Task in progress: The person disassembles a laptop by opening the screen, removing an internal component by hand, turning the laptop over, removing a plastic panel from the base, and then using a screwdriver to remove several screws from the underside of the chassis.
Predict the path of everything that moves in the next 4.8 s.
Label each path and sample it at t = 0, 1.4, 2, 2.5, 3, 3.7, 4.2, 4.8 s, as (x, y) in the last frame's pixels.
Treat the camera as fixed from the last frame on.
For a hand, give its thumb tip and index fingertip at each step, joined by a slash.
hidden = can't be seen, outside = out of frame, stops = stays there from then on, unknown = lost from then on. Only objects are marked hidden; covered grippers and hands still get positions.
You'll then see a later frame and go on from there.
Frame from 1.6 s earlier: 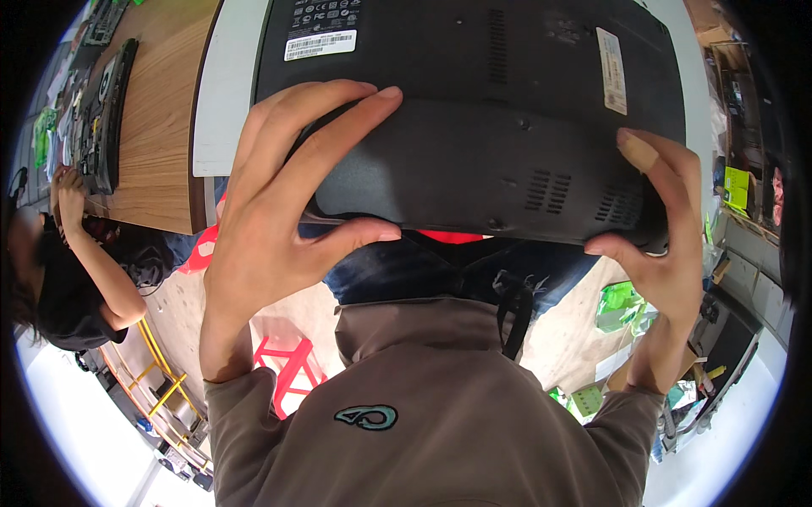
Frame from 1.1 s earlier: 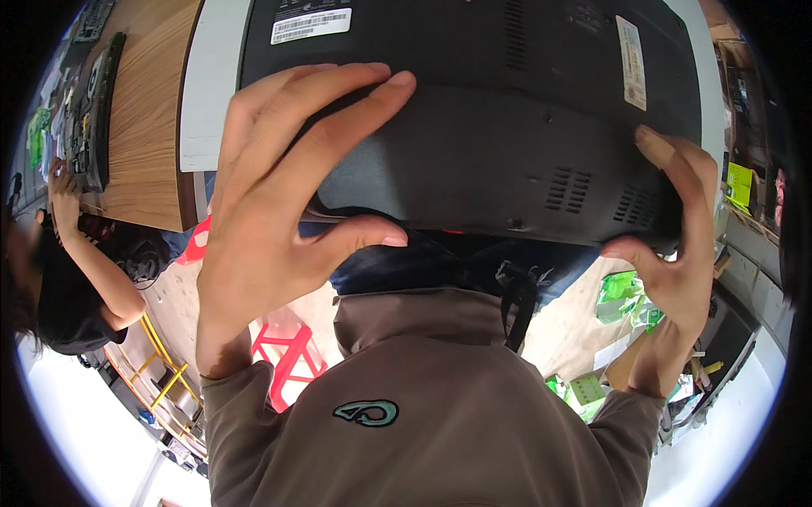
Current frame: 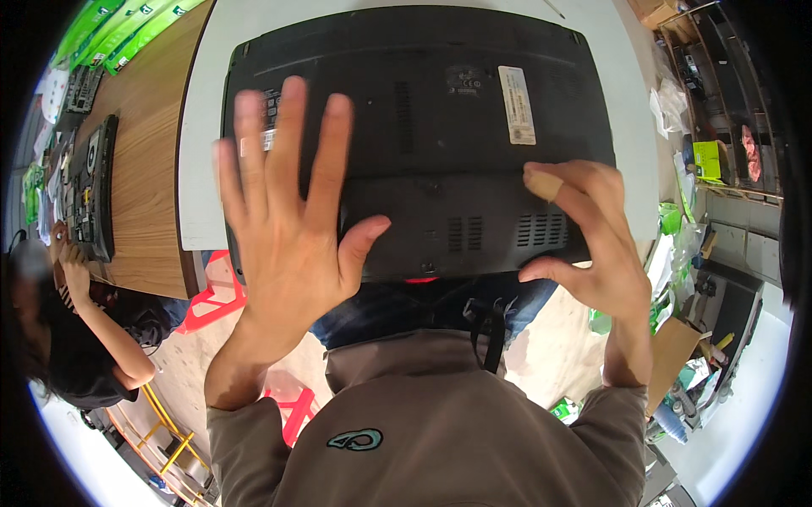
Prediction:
left hand: (388, 216)/(331, 102) (386, 243)/(383, 149) (398, 265)/(374, 168) (357, 286)/(328, 235) (319, 284)/(308, 241) (375, 217)/(350, 122) (368, 219)/(344, 114) (352, 210)/(327, 113)
right hand: (530, 281)/(534, 183) (537, 110)/(539, 4) (427, 65)/outside (246, 170)/(264, 43) (489, 218)/(498, 115) (485, 255)/(484, 153) (487, 274)/(466, 178) (471, 290)/(437, 202)

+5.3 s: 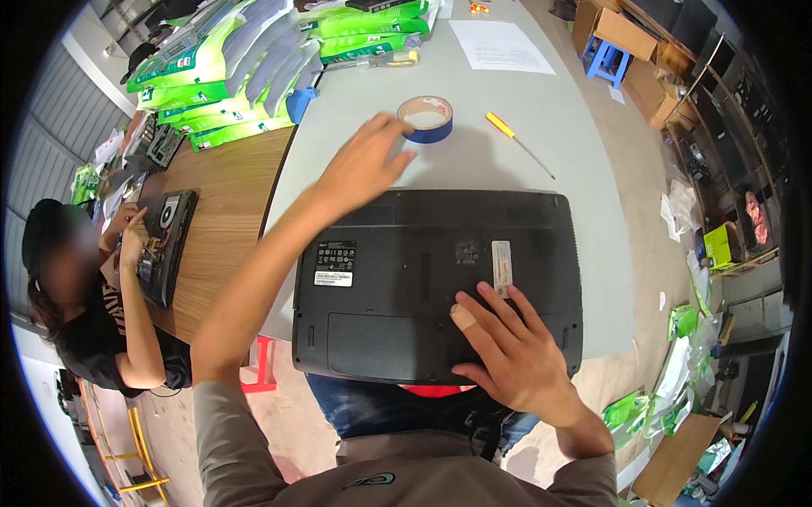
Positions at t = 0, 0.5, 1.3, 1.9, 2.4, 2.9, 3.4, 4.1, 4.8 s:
yellow and red screwdriver: (516, 141) (516, 141) (521, 137) (538, 143) (562, 153) (567, 169) (558, 267) (538, 285) (657, 368)
blue tape roll: (426, 119) (372, 117) (371, 127) stops
small black screw: hidden (423, 125) (427, 130) hidden hidden (474, 176) (490, 191) (485, 203) (585, 366)
left hand: (413, 161)/(411, 133) (367, 134)/(366, 121) (424, 129)/(423, 124) (413, 131)/(409, 132) (457, 157)/(463, 171) (462, 160)/(482, 181) (472, 169)/(498, 190) (471, 189)/(501, 201) (530, 330)/(526, 333)
right hand: (461, 370)/(456, 314) (569, 224)/(571, 195) (543, 152)/(542, 137) (565, 137)/(560, 135) (533, 163)/(519, 151) (525, 176)/(517, 162) (507, 234)/(501, 207) (503, 242)/(500, 237) (622, 366)/(622, 372)

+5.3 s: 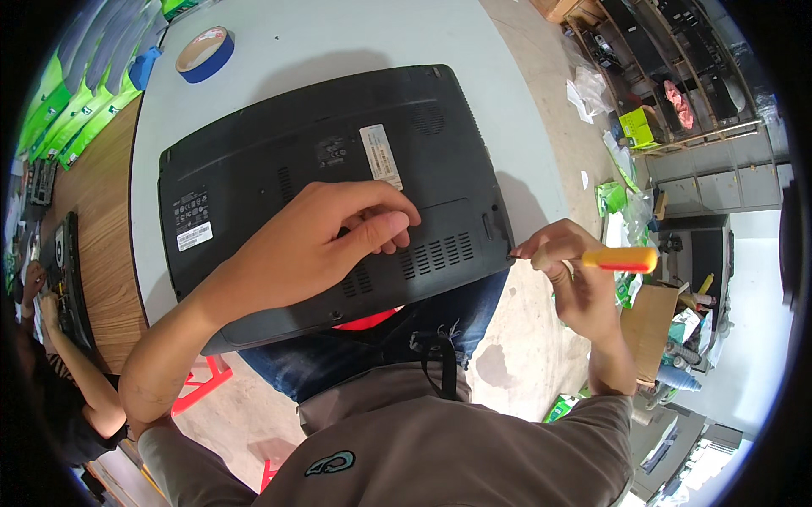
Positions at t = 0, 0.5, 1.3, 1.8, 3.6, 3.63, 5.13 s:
yellow and red screwdriver: (590, 260) hidden hidden (616, 248) (593, 238) (594, 242) (586, 240)
left hand: (403, 223)/(411, 224) (620, 284)/(638, 253) (603, 268)/(624, 242) (600, 278)/(626, 238) (556, 263)/(574, 247) (559, 262)/(578, 246) (557, 274)/(561, 241)
right hand: (538, 259)/(540, 261) (522, 276)/(535, 243) (525, 249)/(550, 214) (532, 254)/(560, 212) (523, 257)/(553, 220) stops

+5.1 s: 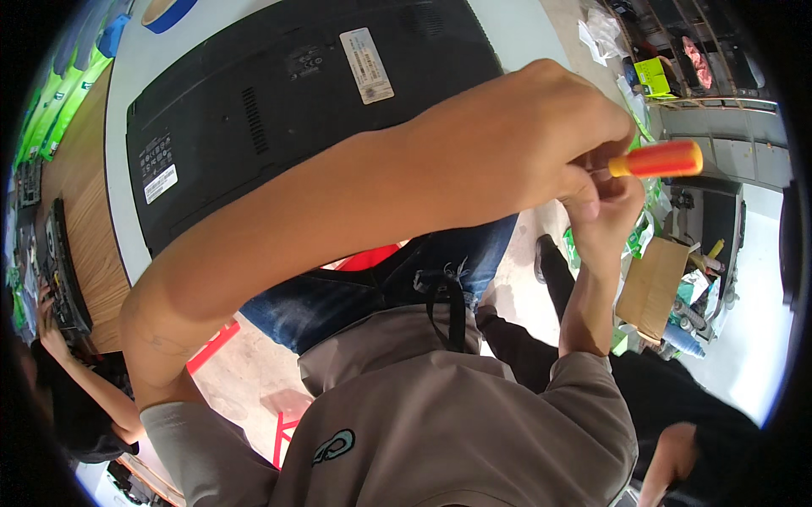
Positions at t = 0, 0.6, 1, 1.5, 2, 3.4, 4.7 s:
yellow and red screwdriver: (622, 166) (641, 155) (649, 59) outside outside outside outside
left hand: (590, 203)/(593, 162) (522, 168)/(532, 154) (422, 148)/(443, 123) (124, 108)/(130, 97) (130, 100)/(141, 90) (193, 66)/(189, 43) (218, 45)/outside
right hand: (543, 178)/(575, 140) (572, 174)/(610, 119) (577, 47)/(603, 11) outside (236, 62)/(213, 8) (279, 91)/(258, 69) (325, 45)/outside

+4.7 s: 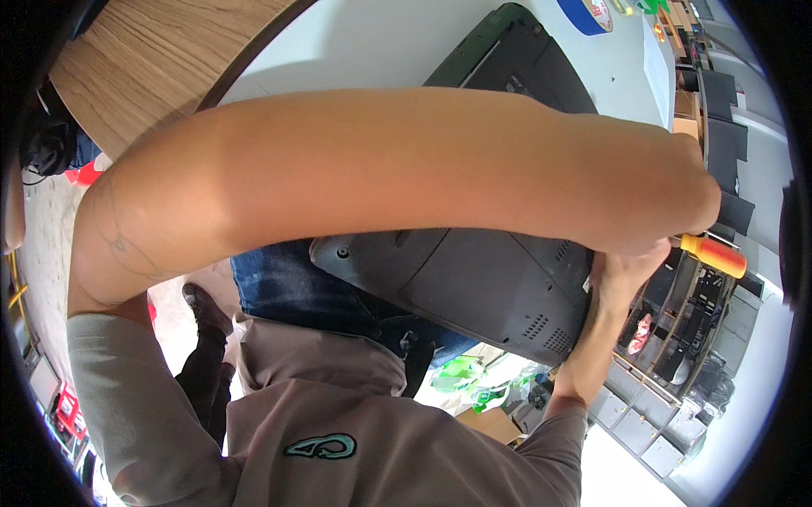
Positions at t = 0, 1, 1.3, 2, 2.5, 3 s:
yellow and red screwdriver: (691, 245) (689, 244) (700, 232) (643, 323) (571, 363) (645, 338)
left hand: (658, 245)/(688, 222) (630, 235)/(656, 213) (641, 241)/(663, 217) (606, 315)/(612, 301) (536, 296)/(551, 300) (574, 296)/(591, 299)
right hand: (595, 215)/(637, 194) (585, 208)/(615, 199) (576, 216)/(625, 178) (546, 303)/(582, 261) (556, 408)/(666, 373) (631, 357)/(699, 306)

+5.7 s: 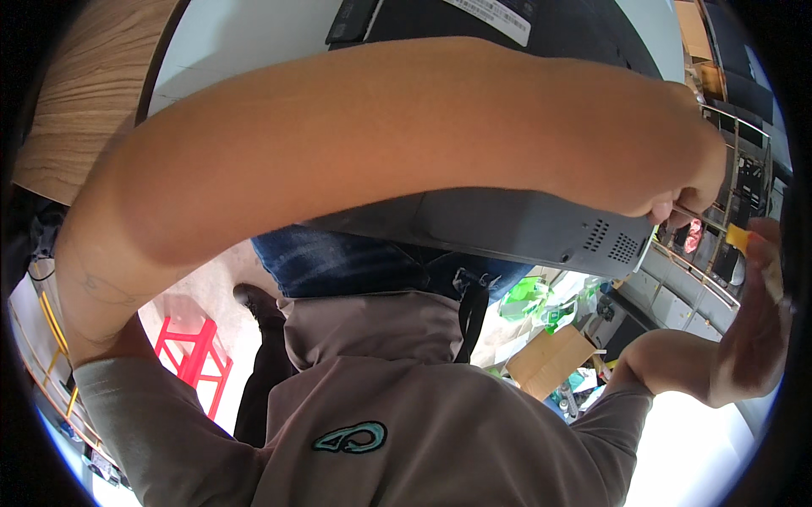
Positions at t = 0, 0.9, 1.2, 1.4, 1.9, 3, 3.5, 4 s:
yellow and red screwdriver: (730, 233) (729, 232) (723, 246) (723, 245) (723, 233) (717, 247) stops
left hand: (659, 227)/(665, 203) (656, 215)/(659, 200) (655, 213)/(658, 209) (649, 217)/(652, 212) (639, 208)/(644, 200) (630, 213)/(641, 215) (636, 200)/(642, 212) (637, 196)/(642, 208)
right hand: (732, 312)/(759, 242) (740, 275)/(748, 218) (745, 270)/(744, 229) (744, 261)/(752, 230) (741, 265)/(753, 219) (738, 288)/(755, 225) (738, 275)/(757, 209) (727, 281)/(758, 215)

